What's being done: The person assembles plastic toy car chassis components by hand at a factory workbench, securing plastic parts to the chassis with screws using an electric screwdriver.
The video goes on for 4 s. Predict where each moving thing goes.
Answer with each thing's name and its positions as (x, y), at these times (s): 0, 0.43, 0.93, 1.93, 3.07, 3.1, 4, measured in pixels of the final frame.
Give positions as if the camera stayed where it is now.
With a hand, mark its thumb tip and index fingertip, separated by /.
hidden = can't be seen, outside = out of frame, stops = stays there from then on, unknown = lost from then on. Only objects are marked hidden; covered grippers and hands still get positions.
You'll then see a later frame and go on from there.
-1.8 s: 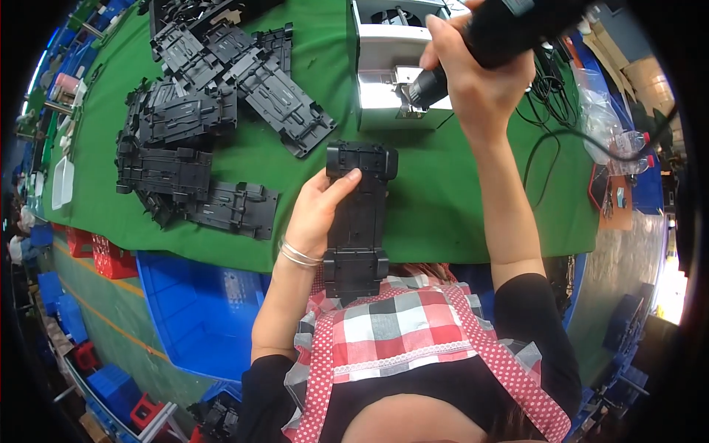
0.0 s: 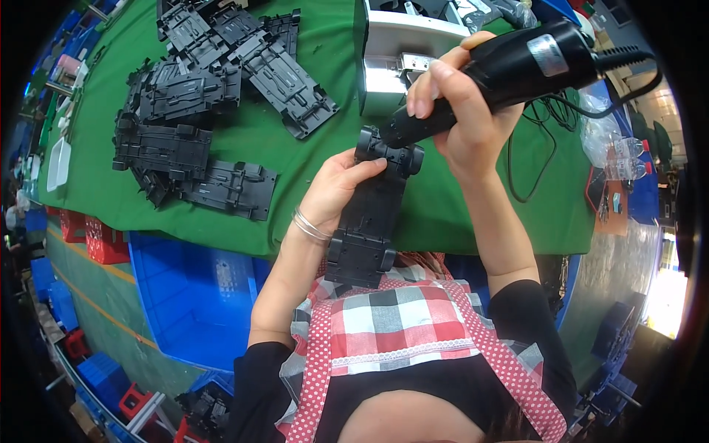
black electric screwdriver: (493, 80) (481, 91) (513, 36) (512, 132) (498, 122) (495, 125) (511, 156)
black toy car chassis: (372, 210) (389, 220) (374, 205) (339, 132) (314, 139) (315, 139) (462, 164)
left hand: (382, 160)/(388, 158) (402, 178)/(408, 171) (377, 255)/(391, 227) (372, 166)/(373, 153) (346, 158)/(352, 149) (347, 157)/(353, 149) (465, 223)/(464, 208)
right hand: (446, 68)/(461, 40) (415, 105)/(436, 79) (461, 19)/(481, 5) (458, 116)/(484, 74) (456, 105)/(473, 62) (446, 107)/(468, 67) (487, 165)/(480, 137)

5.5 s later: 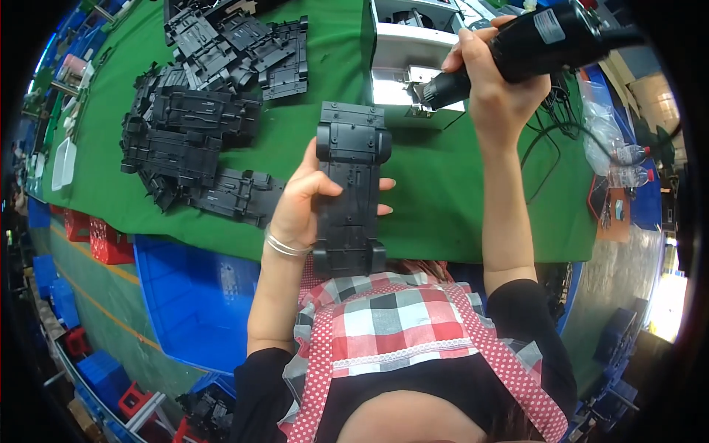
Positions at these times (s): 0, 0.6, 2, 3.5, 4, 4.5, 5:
black electric screwdriver: (515, 53) (545, 121) (533, 118) (544, 85) (526, 145) (515, 160) (527, 85)
black toy car chassis: (350, 190) (364, 192) (384, 210) (389, 241) (328, 164) (337, 153) (320, 161)
left hand: (336, 185)/(346, 130) (363, 156)/(375, 148) (395, 174)/(403, 171) (388, 295)/(406, 264) (366, 195)/(362, 164) (381, 188)/(380, 164) (368, 189)/(367, 165)
right hand: (466, 34)/(488, 20) (529, 89)/(548, 65) (526, 96)/(530, 76) (510, 53)/(533, 35) (504, 128)/(515, 89) (450, 157)/(475, 121) (489, 53)/(510, 44)

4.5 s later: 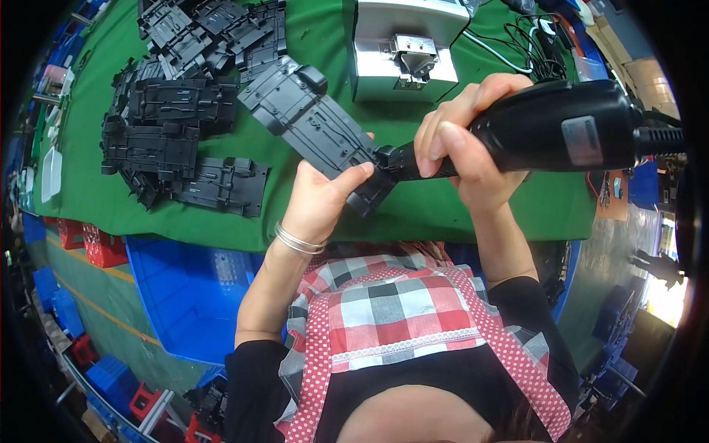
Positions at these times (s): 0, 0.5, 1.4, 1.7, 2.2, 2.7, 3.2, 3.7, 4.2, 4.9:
black electric screwdriver: (518, 133) (528, 52) (520, 157) (530, 192) (549, 193) (592, 237) (569, 178) (556, 169) (558, 75) (508, 63)
black toy car chassis: (317, 133) (301, 144) (296, 125) (302, 125) (502, 190) hidden hidden hidden hidden hidden
black toy car chassis: (227, 22) (227, 22) (227, 22) (227, 22) (227, 22) (227, 22) (218, 13) (212, 7) (299, 127) (362, 184)
left hand: (369, 167)/(367, 142) (355, 169)/(352, 143) (358, 146)/(349, 118) (368, 147)/(358, 121) (484, 247)/(473, 218) (384, 148)/(386, 147) outside (235, 3)/outside (287, 117)/(300, 81) (365, 157)/(367, 134)
right hand: (443, 130)/(470, 88) (483, 15)/(505, 7) (476, 147)/(505, 97) (449, 175)/(499, 141) (525, 194)/(525, 179) (578, 245)/(586, 241) (551, 166)/(555, 150) (537, 158)/(548, 138) (536, 38)/(556, 23) (482, 37)/(489, 5)

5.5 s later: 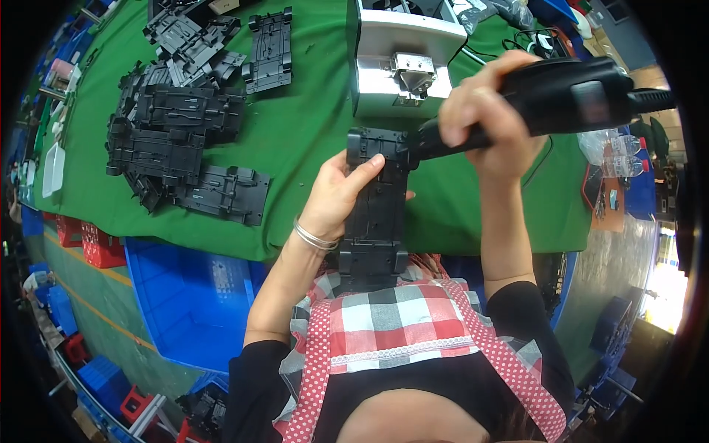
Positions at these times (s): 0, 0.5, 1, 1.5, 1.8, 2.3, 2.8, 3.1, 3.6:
black electric screwdriver: (523, 107) (503, 57) (495, 94) (545, 67) (518, 57) (519, 148) (548, 133) (517, 55) (511, 141)
black toy car chassis: (374, 208) (376, 208) (384, 215) (389, 233) (318, 176) (330, 142) (340, 159) (324, 152) (325, 136)
left hand: (384, 158)/(390, 154) (384, 157)/(393, 158) (393, 164)/(401, 164) (388, 290)/(401, 261) (354, 217)/(354, 186) (370, 181)/(370, 164) (370, 188)/(372, 173) (356, 176)/(358, 166) (364, 158)/(368, 155)
right hand: (476, 95)/(491, 65) (468, 33)/(479, 14) (422, 90)/(441, 69) (513, 34)/(525, 17) (478, 34)/(488, 16) (466, 131)/(498, 92) (563, 116)/(566, 75) (467, 27)/(490, 17) (471, 124)/(495, 82)

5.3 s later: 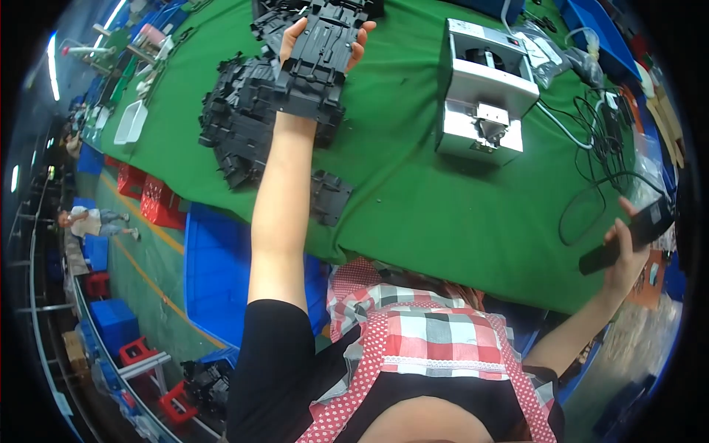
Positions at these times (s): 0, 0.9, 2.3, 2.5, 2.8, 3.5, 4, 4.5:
black electric screwdriver: (628, 238) (603, 165) (579, 182) (522, 190) (597, 196) (560, 175) (557, 176) (555, 178)
black toy car chassis: (323, 53) (361, 170) (443, 237) (452, 256) (461, 251) (453, 239) (451, 239) (456, 245)
left hand: (300, 19)/(358, 14) (362, 121)/(381, 114) (456, 204)/(459, 194) (465, 215)/(462, 193) (464, 194)/(469, 188) (455, 202)/(452, 193) (448, 206)/(448, 201) (454, 212)/(453, 204)
right hand: (621, 224)/(627, 205) (605, 140)/(610, 119) (530, 157)/(557, 136) (486, 187)/(492, 172) (587, 183)/(587, 164) (567, 156)/(559, 149) (562, 155)/(557, 157) (560, 157)/(556, 156)

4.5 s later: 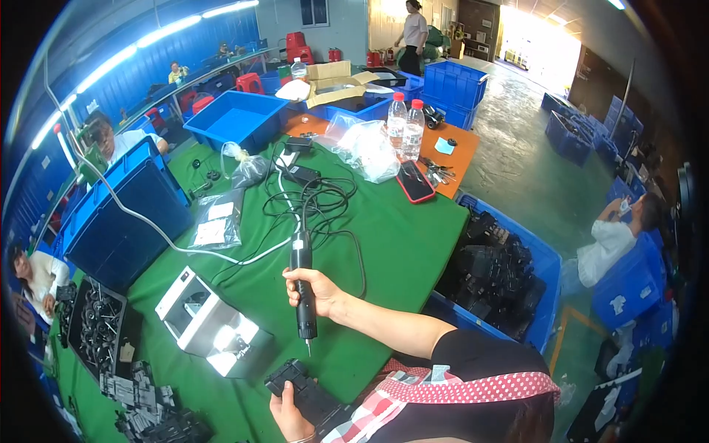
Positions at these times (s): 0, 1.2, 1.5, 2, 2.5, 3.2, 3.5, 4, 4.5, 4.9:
black electric screwdriver: (304, 285) (297, 301) (298, 307) (301, 301) (303, 305) (227, 313) (223, 333) (238, 371) (244, 330) (218, 333)
black toy car chassis: (308, 399) (318, 406) (317, 410) (316, 409) (320, 411) (296, 428) (295, 424) (304, 421) (311, 429) (250, 431)
left hand: (289, 384)/(289, 377) (294, 392)/(295, 385) (292, 398)/(297, 390) (296, 396)/(299, 387) (296, 399)/(301, 388) (265, 411)/(269, 400) (263, 406)/(267, 396) (273, 401)/(276, 391) (334, 439)/(332, 419) (278, 432)/(268, 419)
right hand: (287, 275)/(289, 274) (280, 296)/(279, 292) (280, 301)/(280, 298) (283, 290)/(286, 290) (285, 292)/(288, 293) (205, 329)/(201, 312) (207, 340)/(201, 325) (224, 383)/(214, 369) (229, 322)/(211, 307) (202, 342)/(198, 330)

